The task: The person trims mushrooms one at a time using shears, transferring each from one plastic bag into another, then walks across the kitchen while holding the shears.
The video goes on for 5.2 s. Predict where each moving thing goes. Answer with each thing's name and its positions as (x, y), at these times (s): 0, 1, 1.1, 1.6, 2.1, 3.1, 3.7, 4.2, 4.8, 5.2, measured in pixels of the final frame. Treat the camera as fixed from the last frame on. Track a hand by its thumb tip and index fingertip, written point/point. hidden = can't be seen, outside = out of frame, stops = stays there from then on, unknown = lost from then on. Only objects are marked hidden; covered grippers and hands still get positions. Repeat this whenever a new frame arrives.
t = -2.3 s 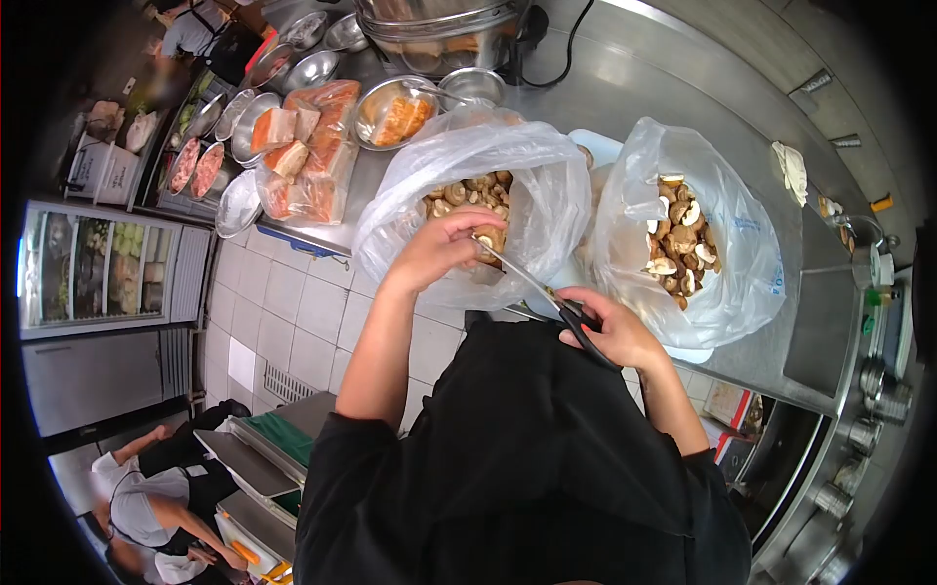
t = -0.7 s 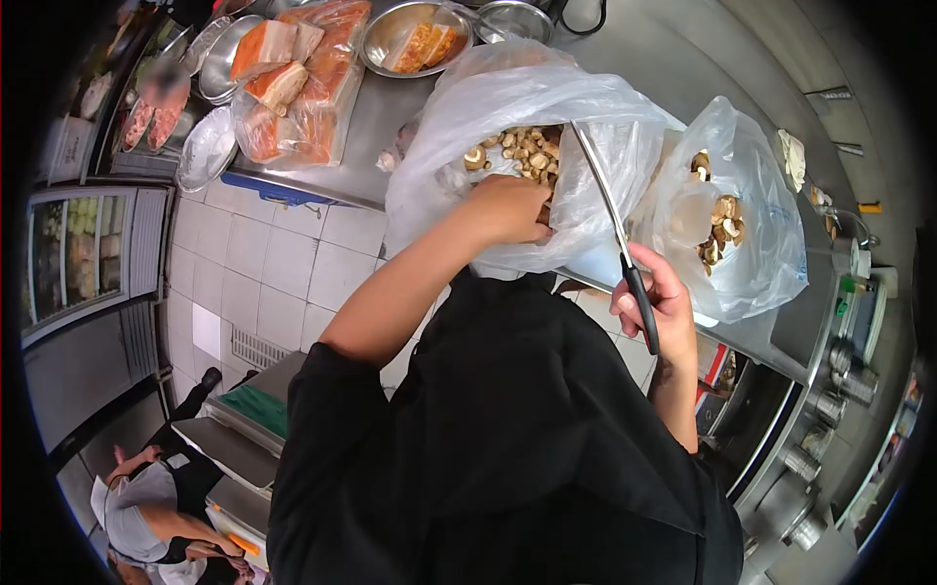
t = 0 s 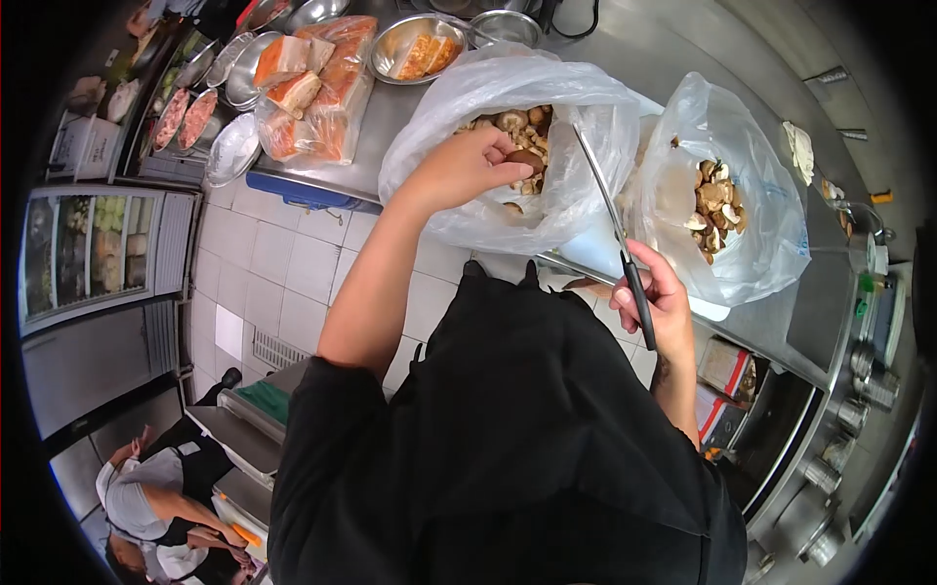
black-handled kitchen shears: (624, 252) (612, 242) (599, 237) (598, 230) (581, 239) (586, 237) (582, 251) (648, 312) (645, 284) (604, 205)
plastic bag of whole mushrooms: (509, 151) (509, 151) (509, 151) (509, 151) (509, 151) (509, 151) (509, 151) (509, 151) (509, 151) (502, 130)
brown shiitake mushroom: (523, 162) (499, 148) (488, 155) (504, 150) (507, 164) (511, 162) (526, 191) (786, 268) hidden hidden
left hand: (522, 171)/(507, 154) (470, 135)/(510, 142) (472, 130)/(513, 138) (496, 138)/(511, 129) (504, 141)/(522, 141) (514, 161)/(519, 142) (523, 198)/(545, 178) (790, 274)/(796, 263) (727, 165)/(723, 147) (482, 80)/(476, 54)
right hand: (614, 289)/(624, 237) (601, 285)/(616, 235) (591, 282)/(605, 231) (608, 271)/(609, 227) (599, 280)/(602, 235) (596, 281)/(600, 236) (594, 291)/(594, 249) (649, 335)/(650, 293) (650, 322)/(653, 284) (596, 214)/(583, 200)

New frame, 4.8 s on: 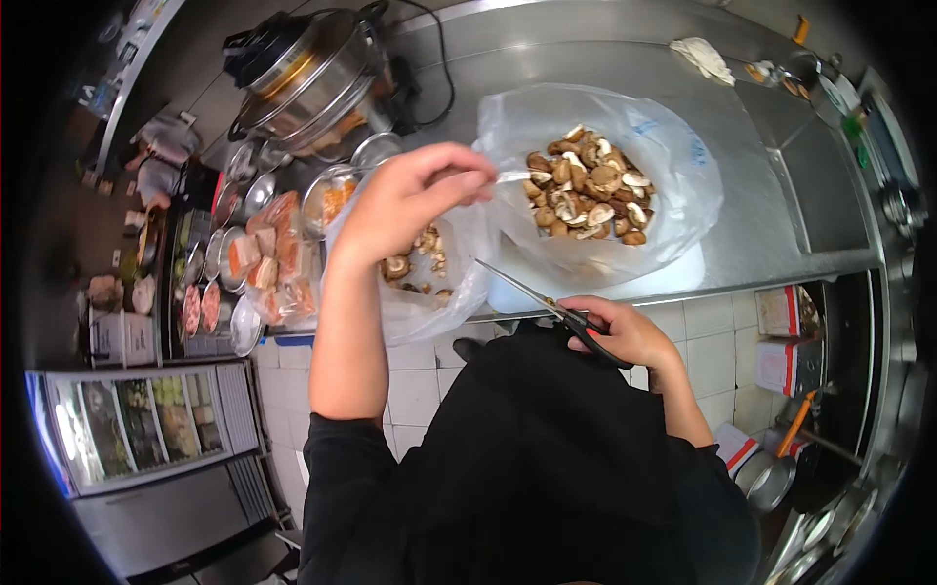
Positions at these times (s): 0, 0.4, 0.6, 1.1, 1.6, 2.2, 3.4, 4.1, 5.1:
black-handled kitchen shears: (553, 306) (483, 260) (489, 229) (491, 240) (491, 239) (477, 280) (457, 295) (468, 295) (629, 293)
plastic bag of whole mushrooms: (413, 257) (389, 246) (382, 223) (394, 231) stops
brown shiitake mushroom: hidden hidden hidden hidden hidden (395, 241) (397, 251) (398, 268) (614, 165)
left hand: (475, 182)/(486, 161) (351, 220)/(343, 202) (340, 218)/(325, 205) (415, 181)/(394, 167) (420, 230)/(413, 206) (399, 241)/(388, 233) (401, 243)/(408, 259) (397, 276)/(401, 248) (610, 169)/(613, 140)
right hand: (575, 337)/(563, 301) (470, 274)/(472, 264) (477, 231)/(479, 224) (485, 245)/(485, 236) (485, 247)/(484, 239) (491, 314)/(487, 276) (487, 322)/(471, 286) (487, 329)/(476, 290) (622, 320)/(630, 285)

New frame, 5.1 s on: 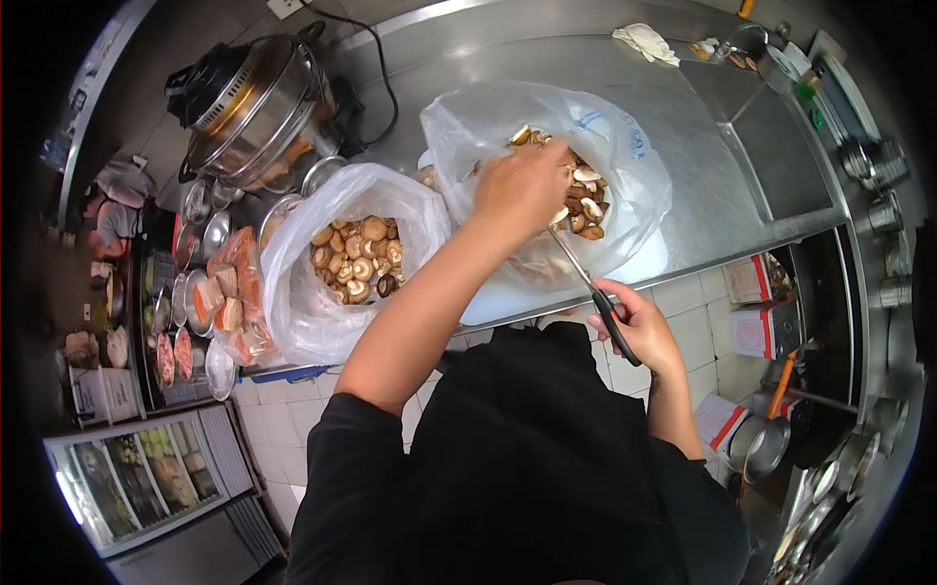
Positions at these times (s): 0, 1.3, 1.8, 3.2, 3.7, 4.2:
black-handled kitchen shears: (593, 290) (488, 309) (450, 300) (450, 322) (553, 310) (551, 308)
dark shiitake mushroom: (387, 285) (374, 268) (376, 277) (371, 305) (514, 209) hidden
left hand: (559, 169)/(559, 140) (384, 268)/(367, 254) (378, 288)/(373, 258) (364, 309)/(379, 279) (509, 214)/(530, 181) (349, 190)/(352, 156)
right hand: (589, 318)/(593, 281) (515, 349)/(497, 306) (487, 324)/(465, 288) (480, 353)/(466, 313) (573, 345)/(560, 306) (567, 346)/(555, 302)

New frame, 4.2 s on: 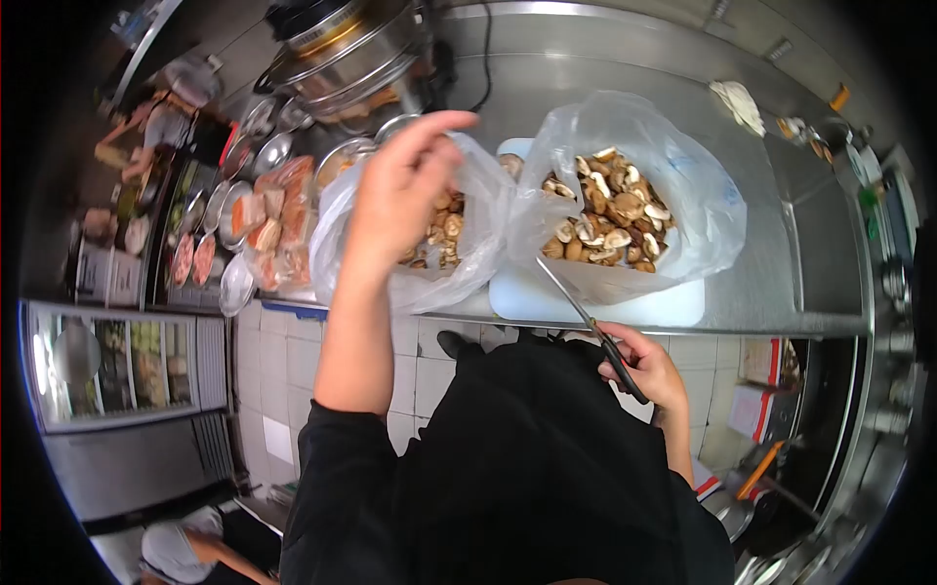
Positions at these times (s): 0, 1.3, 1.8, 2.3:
black-handled kitchen shears: (593, 326) (249, 458) (204, 433) (174, 441)
left hand: (453, 152)/(465, 120) (240, 459)/(247, 452) (197, 433)/(205, 429) (173, 450)/(178, 445)
right hand: (597, 367)/(598, 322) (263, 467)/(251, 450) (206, 431)/(207, 423) (174, 435)/(171, 435)

